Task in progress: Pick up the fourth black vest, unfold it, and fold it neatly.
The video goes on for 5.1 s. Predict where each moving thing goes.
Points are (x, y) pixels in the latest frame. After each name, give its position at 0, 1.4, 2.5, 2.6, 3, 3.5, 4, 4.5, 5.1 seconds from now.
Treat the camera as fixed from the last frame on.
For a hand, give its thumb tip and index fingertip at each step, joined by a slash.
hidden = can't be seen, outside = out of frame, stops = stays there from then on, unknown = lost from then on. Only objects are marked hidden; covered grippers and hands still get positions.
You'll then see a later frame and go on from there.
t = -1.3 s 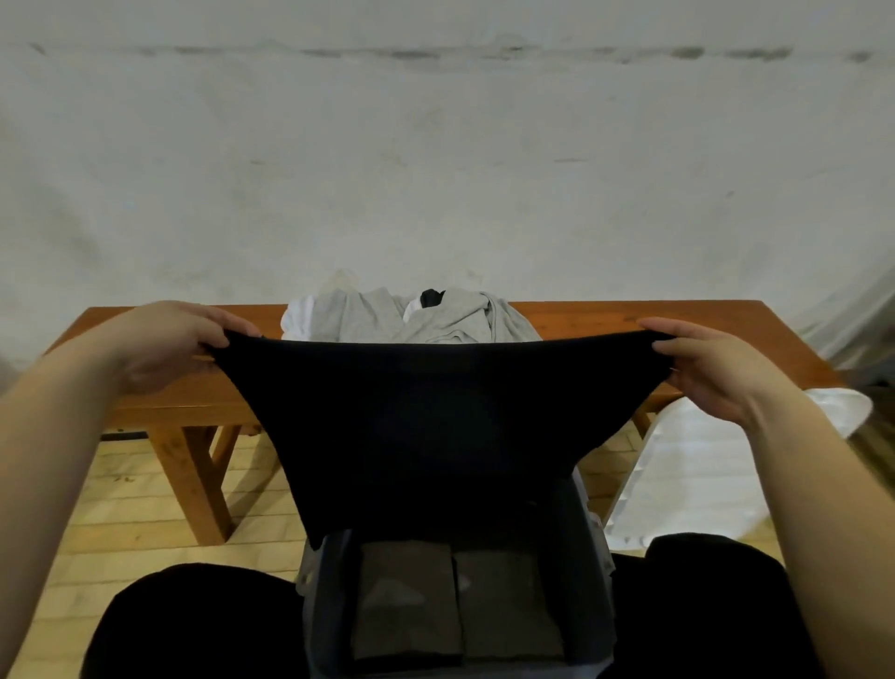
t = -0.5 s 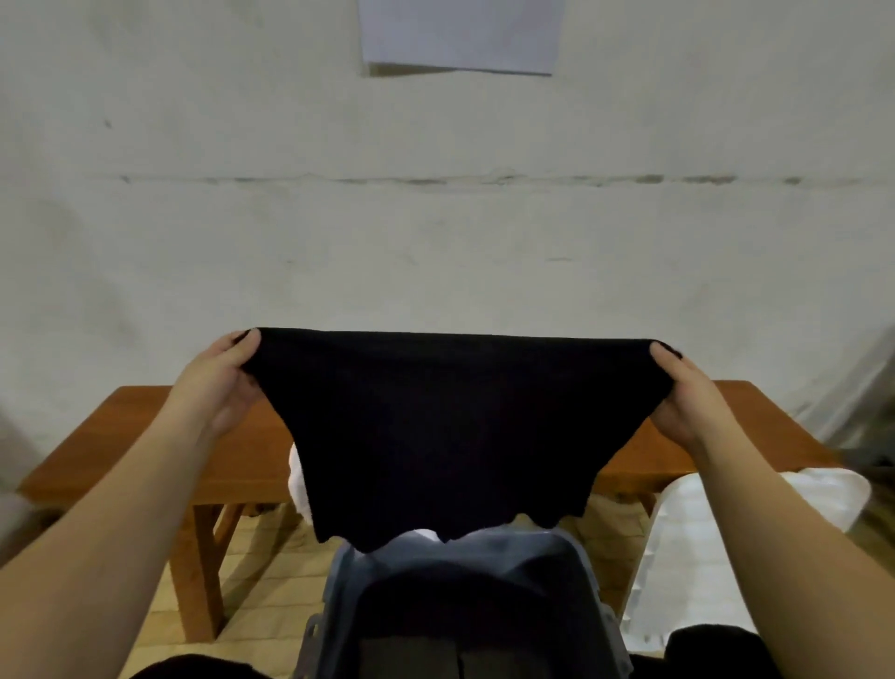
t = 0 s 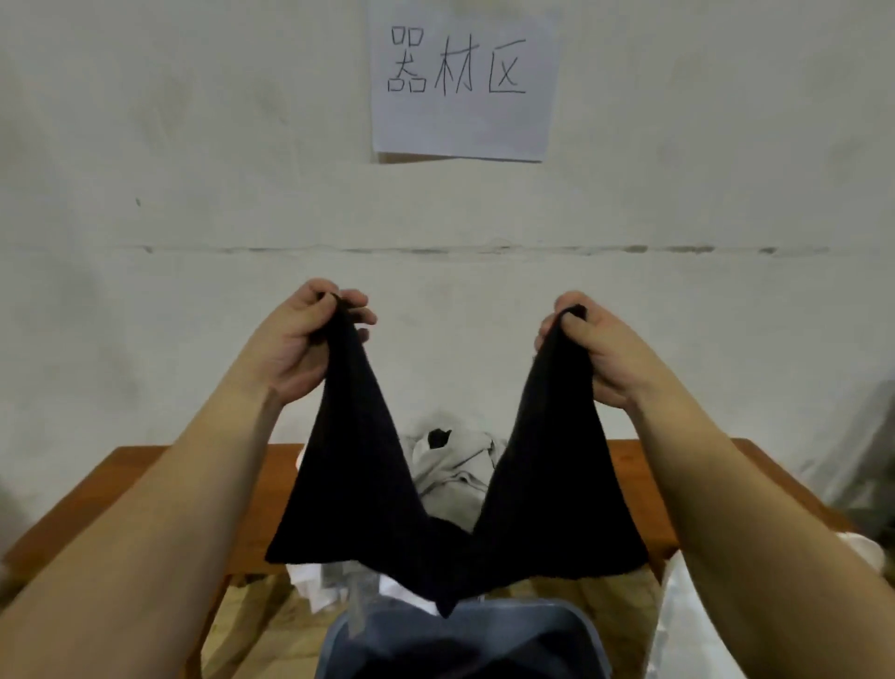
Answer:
black vest: (447, 553) (495, 418) (425, 453) (437, 452) (439, 434) (449, 422) (440, 423) (439, 470) (439, 493)
left hand: (346, 296)/(341, 294) (408, 407)/(406, 408) (359, 328)/(366, 331) (356, 327)/(363, 332) (344, 309)/(352, 311) (350, 301)/(353, 308) (371, 324)/(374, 329) (381, 428)/(383, 428) (379, 503)/(369, 505)
right hand: (544, 314)/(554, 310) (511, 288)/(532, 285) (520, 375)/(528, 372) (520, 363)/(530, 361) (539, 335)/(531, 335) (538, 304)/(528, 307) (504, 324)/(498, 329) (510, 432)/(501, 428) (492, 507)/(501, 508)

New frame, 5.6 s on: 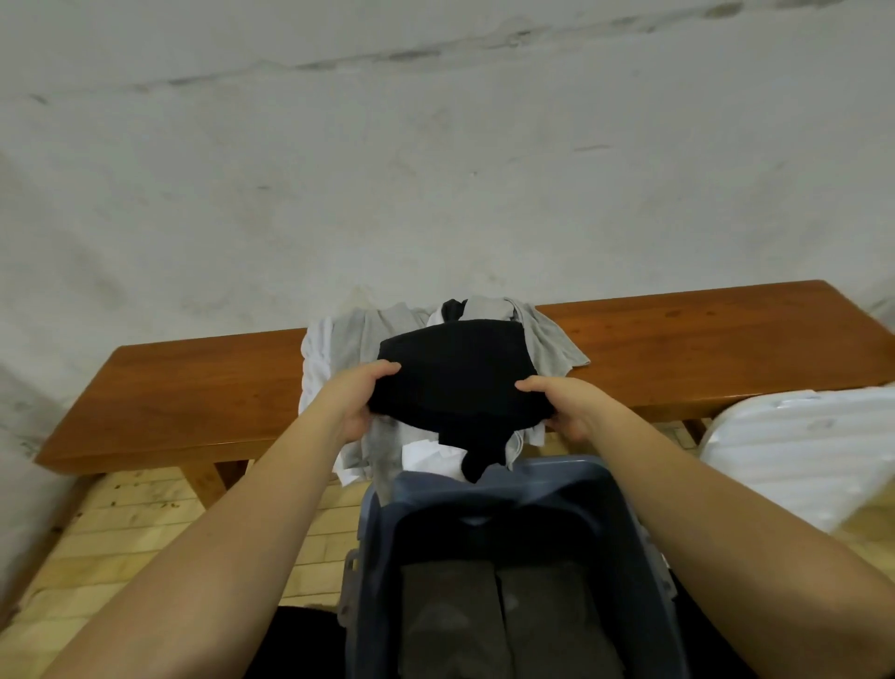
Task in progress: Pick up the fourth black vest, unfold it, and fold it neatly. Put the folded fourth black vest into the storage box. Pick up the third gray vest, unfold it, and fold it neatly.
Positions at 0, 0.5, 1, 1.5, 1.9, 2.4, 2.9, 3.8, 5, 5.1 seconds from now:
black vest: (459, 375) (529, 459) (546, 566) (544, 553) (543, 592) (534, 585) (547, 602) (547, 602) hidden hidden
gray vest: (548, 343) (548, 343) (548, 343) (548, 343) (548, 343) (548, 343) (548, 343) (506, 357) (524, 360) (521, 348)
left hand: (401, 369)/(397, 374) (440, 432)/(450, 435) (479, 556)/(481, 558) (498, 590)/(489, 595) (497, 664)/(492, 663) (491, 630)/(491, 639) (482, 560)/(483, 566) (482, 350)/(486, 335) (552, 290)/(545, 289) (553, 260)/(532, 268)
right hand: (514, 389)/(521, 391) (603, 455)/(598, 456) (626, 573)/(622, 568) (611, 590)/(607, 590) (614, 651)/(612, 659) (586, 629)/(587, 637) (564, 566)/(564, 583) (534, 383)/(534, 355) (562, 278)/(549, 285) (567, 248)/(562, 243)

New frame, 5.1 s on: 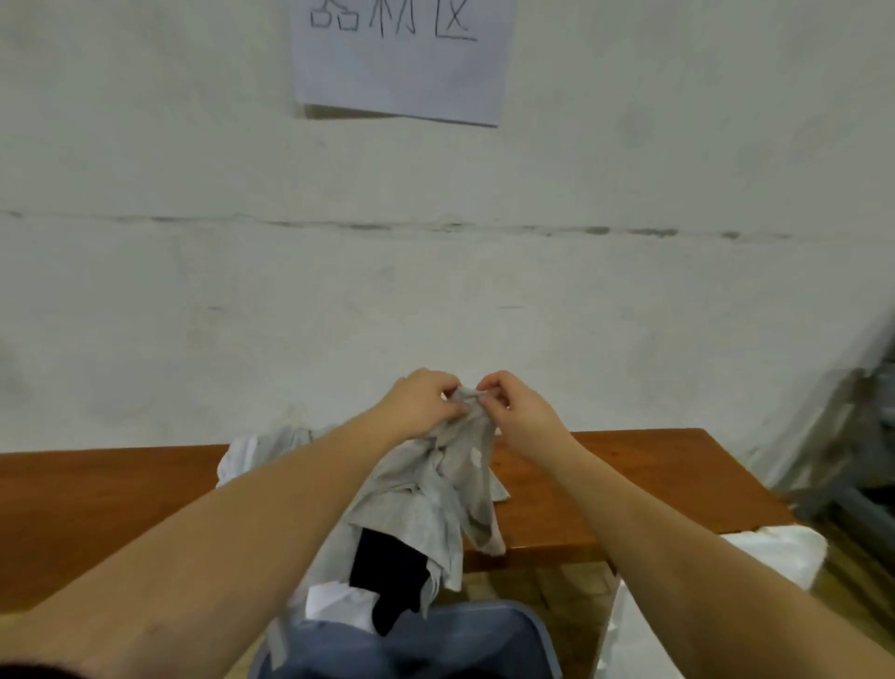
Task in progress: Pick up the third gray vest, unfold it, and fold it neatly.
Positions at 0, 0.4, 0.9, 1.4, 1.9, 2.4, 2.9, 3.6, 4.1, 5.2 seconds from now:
gray vest: (436, 483) (428, 451) (435, 374) (468, 256) (414, 279) (401, 386) (389, 441) (358, 476) (375, 515) (417, 573)
left hand: (468, 403)/(451, 407) (442, 295)/(441, 297) (327, 135)/(328, 138) outside outside outside (352, 68)/(362, 72) (216, 130)/(225, 126) (320, 204)/(318, 203) (353, 609)/(353, 565)
right hand: (480, 393)/(477, 388) (462, 423)/(473, 420) (539, 232)/(529, 225) outside outside outside (426, 245)/(390, 208) (444, 454)/(465, 456) (367, 451)/(357, 436) (432, 478)/(415, 460)

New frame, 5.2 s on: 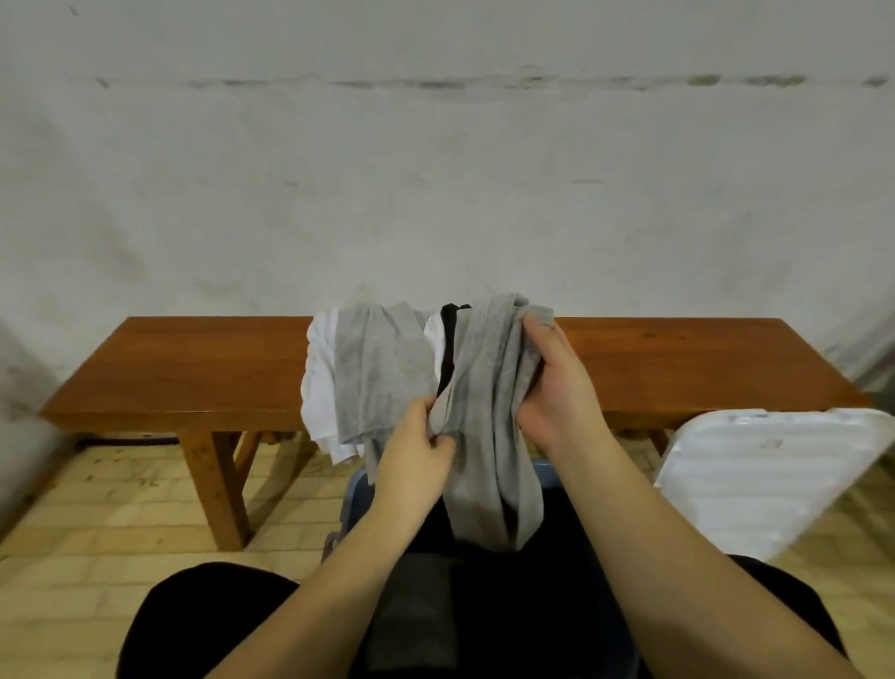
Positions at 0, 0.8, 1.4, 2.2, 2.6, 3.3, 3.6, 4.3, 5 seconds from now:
gray vest: (489, 420) (460, 457) (457, 402) (462, 401) (475, 351) (489, 413) (540, 307) (504, 326) (506, 288)
left hand: (444, 430)/(443, 398) (344, 308)/(352, 322) (276, 284)/(275, 282) (283, 294)/(289, 295) (259, 230)/(264, 241) (476, 21)/(465, 41) outside/(563, 13) (527, 51)/(519, 113) (390, 195)/(390, 190)
right hand: (520, 320)/(501, 309) (635, 338)/(616, 341) (658, 310)/(645, 311) (664, 321)/(665, 326) (712, 243)/(701, 258) (582, 71)/(595, 65) (528, 54)/(543, 41) (511, 87)/(541, 75) (588, 104)/(619, 111)

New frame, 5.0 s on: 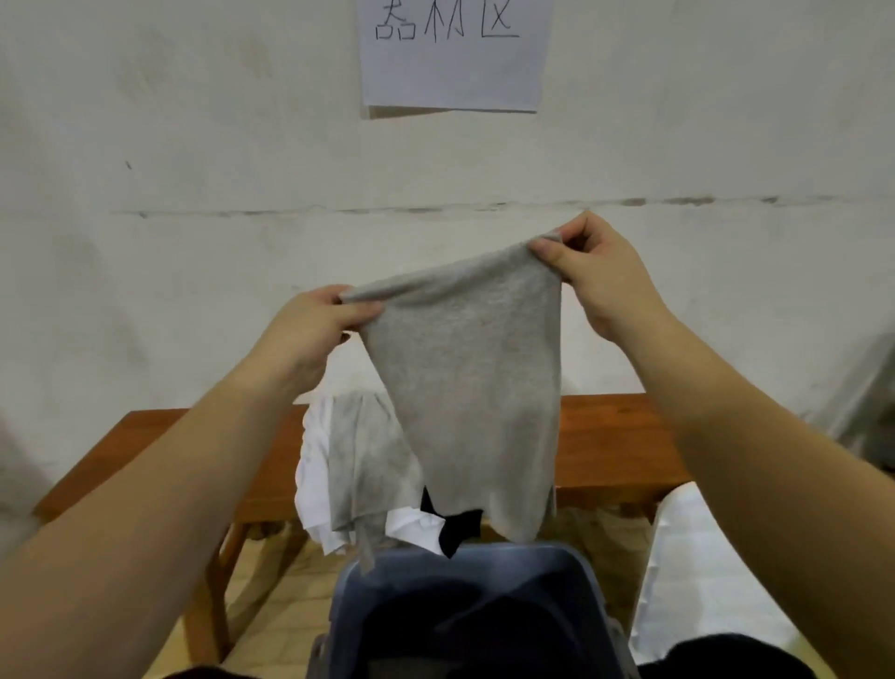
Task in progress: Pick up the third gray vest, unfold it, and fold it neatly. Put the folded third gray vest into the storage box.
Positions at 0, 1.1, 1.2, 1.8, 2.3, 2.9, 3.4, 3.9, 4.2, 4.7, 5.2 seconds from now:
gray vest: (478, 378) (418, 367) (421, 366) (426, 376) (427, 444) (429, 451) (449, 452) (504, 562) (511, 630) (512, 632) outside
left hand: (382, 308)/(382, 305) (333, 241)/(349, 240) (334, 243)/(352, 241) (367, 286)/(372, 283) (364, 465)/(372, 462) (394, 465)/(386, 466) (396, 439)/(397, 444) (446, 545)/(450, 554) (457, 617)/(461, 625) (477, 655)/(473, 667) outside
right hand: (529, 242)/(551, 247) (503, 254)/(505, 261) (505, 254)/(501, 261) (480, 278)/(476, 280) (485, 463)/(475, 460) (475, 478)/(477, 484) (508, 451)/(494, 453) (564, 548)/(558, 553) (567, 632)/(554, 627) (575, 643)/(558, 645) outside

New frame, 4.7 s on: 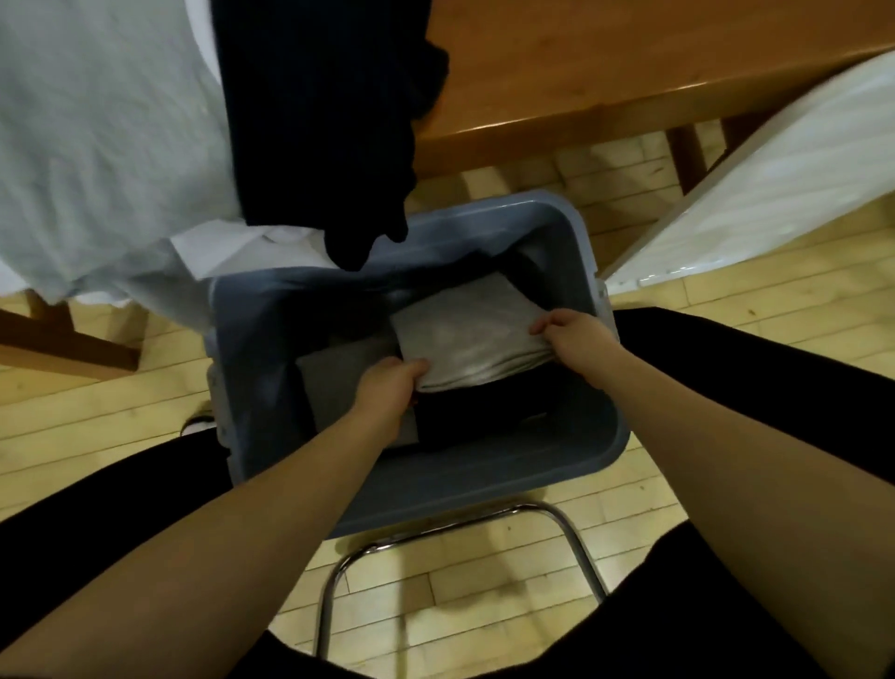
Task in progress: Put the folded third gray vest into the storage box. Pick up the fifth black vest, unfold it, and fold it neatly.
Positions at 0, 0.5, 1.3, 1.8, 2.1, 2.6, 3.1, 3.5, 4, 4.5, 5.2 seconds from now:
gray vest: (470, 333) (473, 377) (471, 408) (471, 408) (471, 408) (471, 408) hidden hidden hidden hidden hidden
black vest: (329, 112) (329, 112) (329, 112) (329, 112) (329, 112) (348, 49) (350, 50) outside hidden outside outside
left hand: (425, 358)/(421, 369) (445, 419)/(432, 429) (398, 378)/(394, 386) (319, 258)/(311, 205) (292, 163)/(290, 83) (274, 123)/(289, 104) outside/(253, 81) unknown
right hand: (552, 327)/(529, 332) (544, 399)/(543, 400) (484, 371)/(490, 388) (471, 214)/(443, 171) (377, 198)/(356, 63) (354, 119)/(361, 88) (372, 36)/(372, 56) unknown

